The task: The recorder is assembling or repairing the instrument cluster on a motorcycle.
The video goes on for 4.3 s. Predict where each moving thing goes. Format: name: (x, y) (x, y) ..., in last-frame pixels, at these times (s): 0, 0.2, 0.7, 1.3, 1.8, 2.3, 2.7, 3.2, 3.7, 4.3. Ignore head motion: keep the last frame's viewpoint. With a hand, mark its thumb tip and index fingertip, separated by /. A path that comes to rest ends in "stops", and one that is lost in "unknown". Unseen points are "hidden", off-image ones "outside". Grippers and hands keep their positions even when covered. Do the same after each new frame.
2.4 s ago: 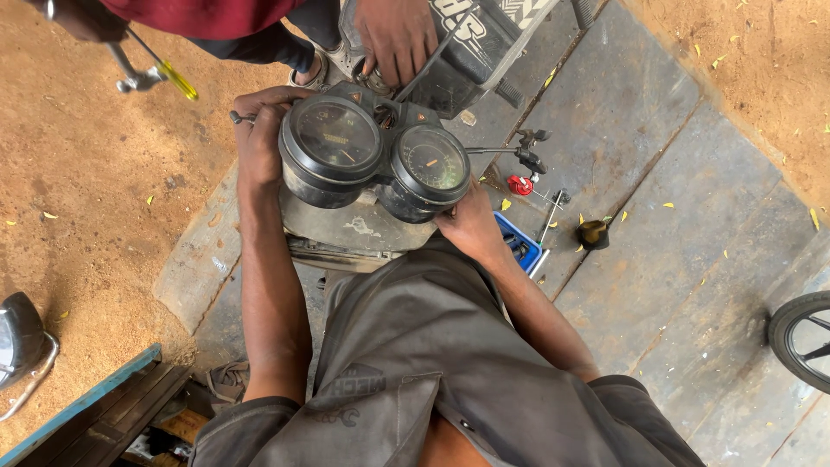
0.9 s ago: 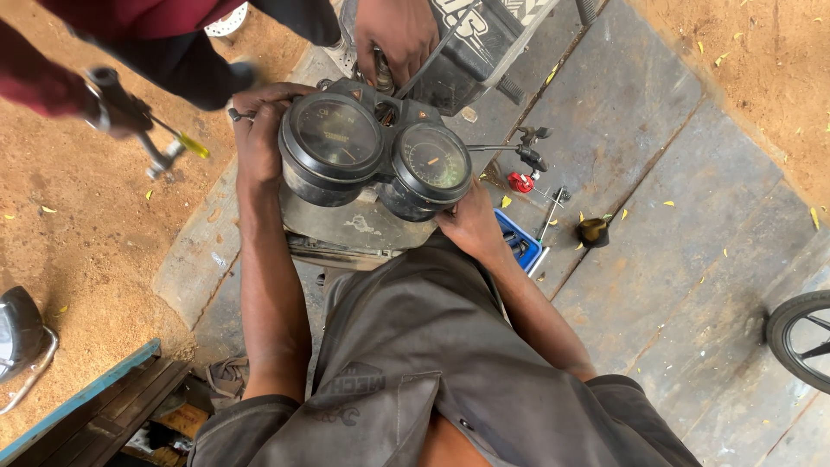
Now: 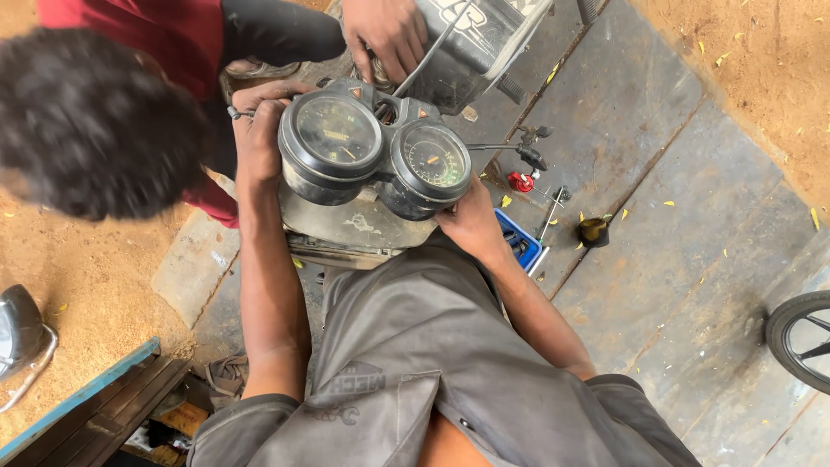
right hand: (431, 208)/(439, 170) (431, 209)/(440, 171) (414, 227)/(457, 136) (400, 221)/(468, 138) (399, 219)/(466, 139) stops

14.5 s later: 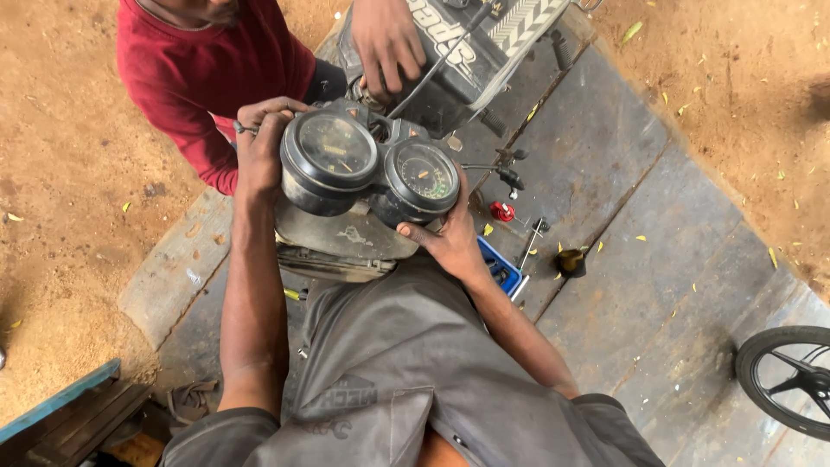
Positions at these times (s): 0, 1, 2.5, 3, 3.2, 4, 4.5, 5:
twin-dial instrument cluster: (370, 170) (378, 171) (388, 168) (386, 172) (386, 175) (376, 183) stops
left hand: (286, 114)/(310, 116) (293, 117)/(319, 115) (284, 108)/(281, 107) (337, 186)/(282, 151) (360, 185)/(295, 155) (337, 177)/(293, 164) (336, 171)/(295, 158) (316, 157)/(249, 128)
right hand: (397, 231)/(452, 159) (456, 208)/(462, 167) (451, 213)/(445, 198) (477, 196)/(446, 178) (477, 183)/(444, 190) (461, 210)/(455, 166) (416, 241)/(416, 156) (411, 247)/(414, 164)

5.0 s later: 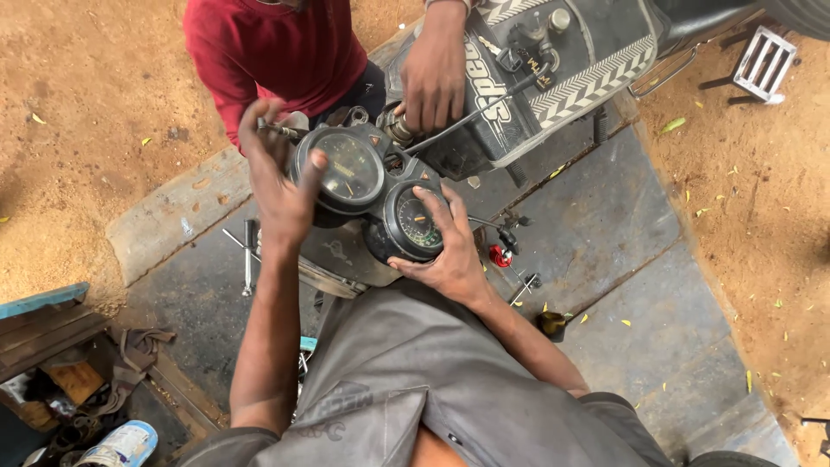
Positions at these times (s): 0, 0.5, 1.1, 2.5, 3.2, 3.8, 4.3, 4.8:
twin-dial instrument cluster: (371, 193) (371, 187) (374, 185) (379, 182) (375, 182) (364, 174) (365, 177) (355, 195)
black cable with switch: (484, 109) (484, 109) (484, 109) (485, 168) (475, 174) (489, 149) (466, 153) (458, 167)
left hand: (322, 154)/(265, 103) (314, 90)/(337, 119) (302, 81)/(330, 109) (316, 97)/(337, 111) (312, 97)/(334, 112) (295, 92)/(309, 99) (294, 96)/(316, 103) (301, 114)/(326, 127)
right hand: (389, 268)/(418, 188) (384, 264)/(420, 185) (415, 211)/(428, 163) (464, 170)/(490, 162) (459, 178)/(481, 173) (474, 169)/(503, 125) (463, 168)/(478, 139) (388, 209)/(385, 203)

